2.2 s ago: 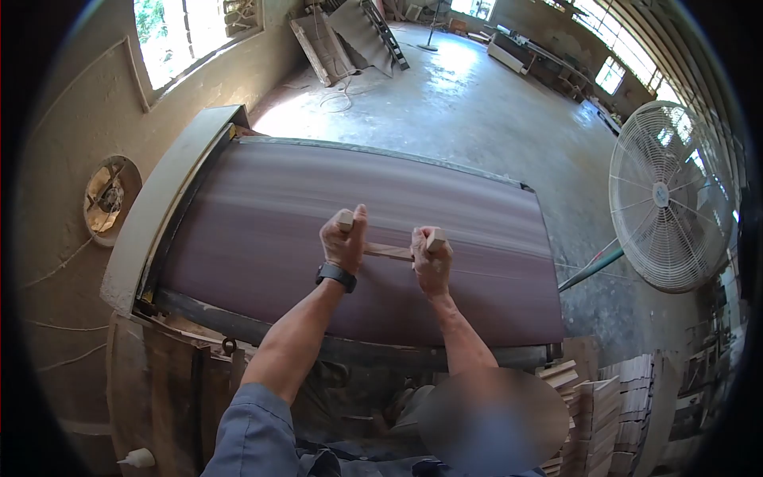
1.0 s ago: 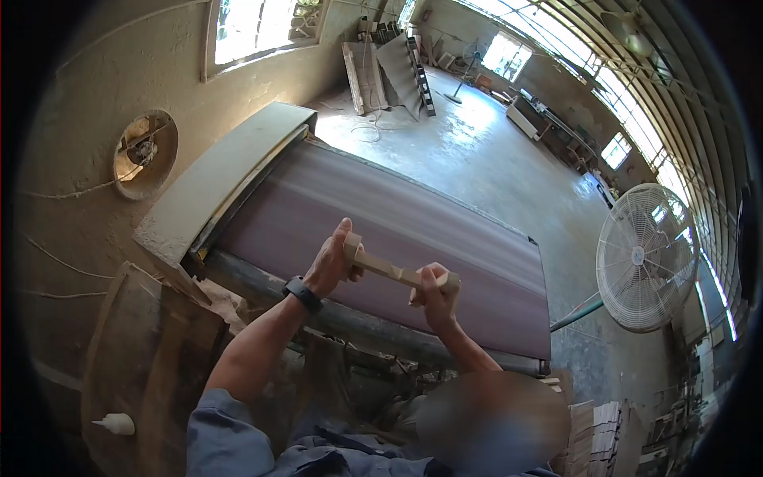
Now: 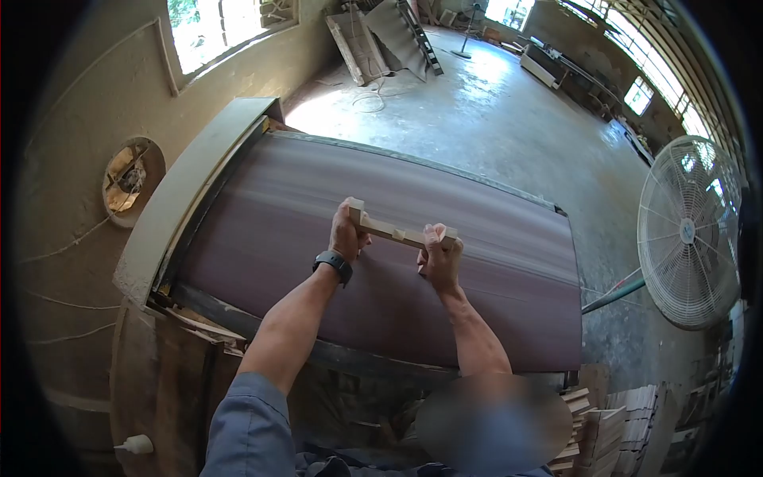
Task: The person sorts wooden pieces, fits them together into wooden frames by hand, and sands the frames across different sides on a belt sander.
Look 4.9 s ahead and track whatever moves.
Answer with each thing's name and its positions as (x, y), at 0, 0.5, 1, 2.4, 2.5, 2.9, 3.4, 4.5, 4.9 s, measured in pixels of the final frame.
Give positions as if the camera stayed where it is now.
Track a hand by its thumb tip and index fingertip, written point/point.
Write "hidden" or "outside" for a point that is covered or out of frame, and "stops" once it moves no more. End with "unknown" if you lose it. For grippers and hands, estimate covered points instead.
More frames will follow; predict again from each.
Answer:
H-shaped wooden frame: (399, 235) (450, 314) (358, 449) (410, 304) (418, 331) (368, 372) (416, 335) (433, 287) (445, 376)
left hand: (343, 195)/(361, 211) (402, 258)/(414, 281) (299, 395)/(317, 392) (403, 327)/(401, 282) (405, 361)/(412, 308) (457, 473)/(413, 428) (394, 446)/(397, 414) (397, 341)/(392, 297) (394, 385)/(391, 379)
right hand: (428, 225)/(428, 248) (479, 315)/(473, 324) (387, 471)/(369, 421) (421, 309)/(420, 300) (435, 337)/(434, 327) (392, 435)/(386, 411) (408, 303)/(405, 311) (409, 288)/(408, 291) (469, 369)/(443, 347)

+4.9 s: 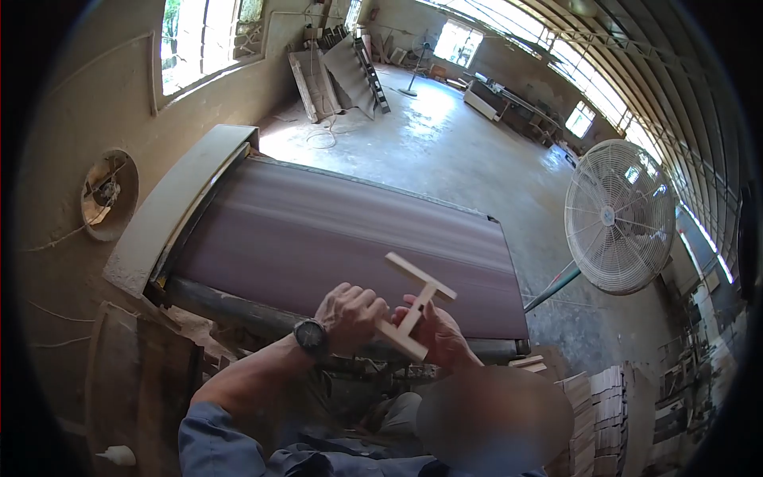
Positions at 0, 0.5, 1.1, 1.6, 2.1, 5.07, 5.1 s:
H-shaped wooden frame: (414, 310) (396, 283) (364, 228) (394, 258) (278, 400) hidden hidden
left hand: (378, 319)/(376, 313) (376, 285)/(367, 262) (346, 282)/(333, 253) (378, 308)/(369, 276) (323, 372)/(305, 343) (269, 360)/(257, 347) (269, 360)/(257, 347)
right hand: (430, 302)/(408, 297) (369, 283)/(374, 264) (352, 240)/(352, 242) (390, 267)/(388, 271) (331, 369)/(325, 346) outside outside

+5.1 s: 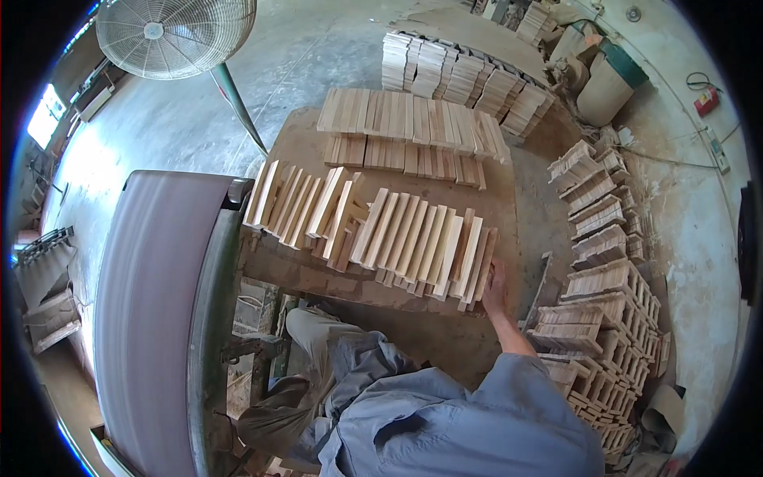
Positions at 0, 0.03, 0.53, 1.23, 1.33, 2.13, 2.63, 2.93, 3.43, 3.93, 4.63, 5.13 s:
H-shaped wooden frame: (482, 267) (482, 267) (488, 229) (177, 472) (168, 467) (155, 438) (138, 392) (134, 381) (146, 380) (148, 451) (158, 450) (143, 413)
left hand: (240, 476)/outside (240, 476)/outside (229, 458)/(224, 456) outside/(178, 476) outside/(167, 474) (156, 443)/(145, 444) (135, 394)/(125, 394) (129, 382)/(121, 383) unknown
right hand: (487, 269)/(489, 260) (487, 269)/(489, 260) (479, 234)/(483, 218) (177, 462)/(171, 463) (169, 455)/(164, 458) (152, 438)/(152, 439) (134, 389)/(133, 391) (132, 379)/(129, 379) (146, 377)/(140, 376) (145, 432)/(152, 430) (157, 439)/(152, 441) (147, 419)/(143, 417)

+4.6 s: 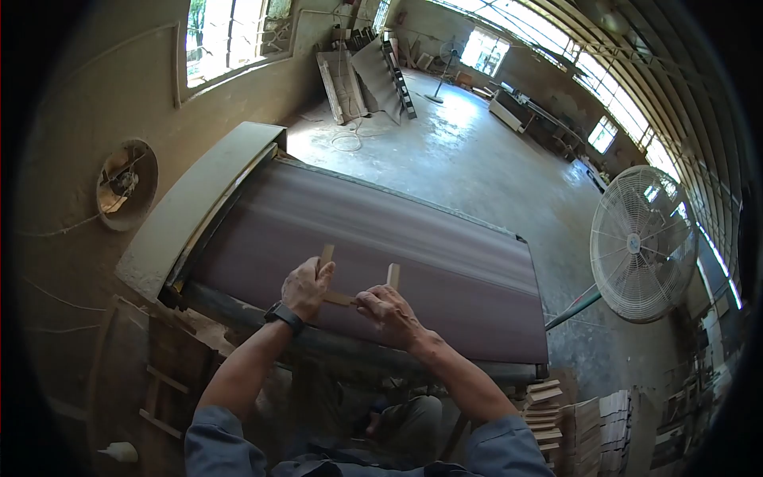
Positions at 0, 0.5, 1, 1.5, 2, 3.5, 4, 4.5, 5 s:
H-shaped wooden frame: (342, 298) (363, 272) (409, 291) (414, 284) (418, 355) (402, 272) (416, 322) (373, 355) (374, 288)
left hand: (335, 263)/(321, 269) (358, 264)/(342, 240) unknown
right hand: (362, 308)/(359, 298) (362, 282)/(363, 275) (407, 302)/(408, 289) (415, 295)/(415, 282) (418, 362)/(417, 350) (424, 254)/(422, 259) (440, 309)/(441, 308) (406, 362)/(393, 348) (402, 279)/(398, 295)

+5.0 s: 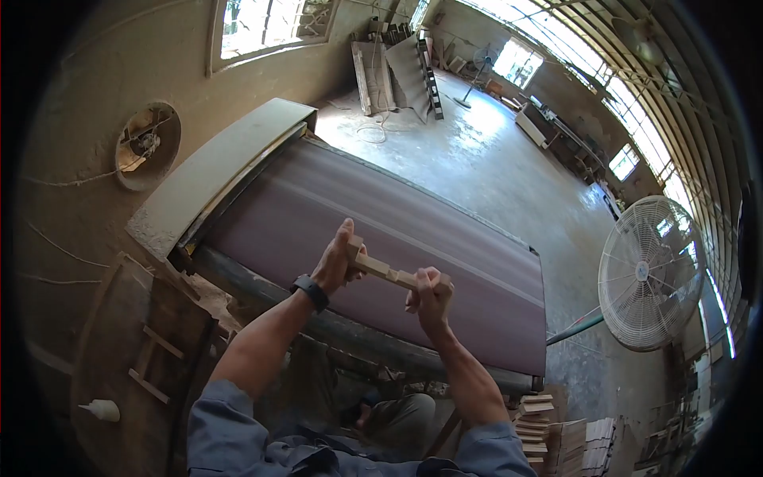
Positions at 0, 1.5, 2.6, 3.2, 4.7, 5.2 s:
H-shaped wooden frame: (392, 274) (465, 319) (407, 260) (467, 282) (390, 256) (404, 252)
left hand: (347, 220)/(366, 255) (439, 300)/(422, 287) (385, 305)/(374, 268) (448, 320)/(436, 285) (368, 302)/(362, 264) (394, 294)/(383, 258)
right hand: (421, 269)/(414, 284) (509, 340)/(475, 321) (397, 253)/(393, 263) (457, 276)/(451, 282) (379, 249)/(377, 265) (396, 244)/(392, 263)

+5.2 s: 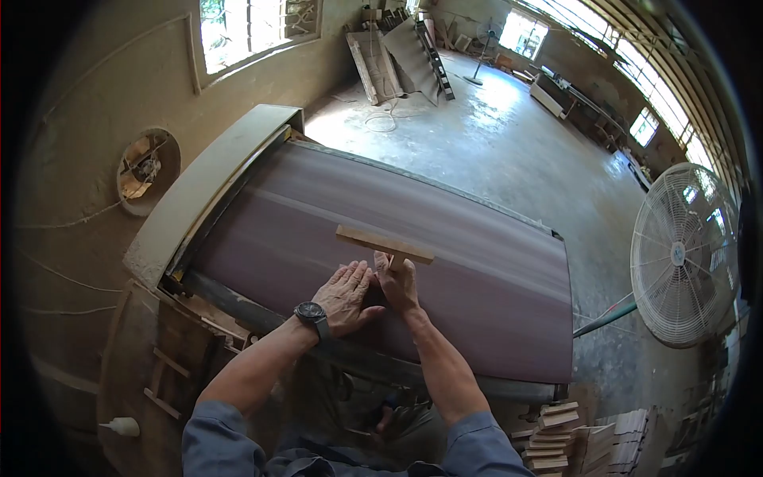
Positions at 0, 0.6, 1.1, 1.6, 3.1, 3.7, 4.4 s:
H-shaped wooden frame: (391, 259) (419, 318) outside (195, 440) (160, 373) (168, 359) hidden
left hand: (380, 309)/(367, 268) (406, 356)/(402, 312) (333, 472)/(346, 466) (229, 421)/(229, 415) (159, 386)/(154, 378) (158, 370)/(158, 367) (244, 333)/(247, 319)
right hand: (380, 251)/(380, 271) (420, 298)/(420, 310) (357, 403)/(365, 400) (268, 439)/(251, 423) (369, 428)/(370, 417) (386, 441)/(390, 428) outside

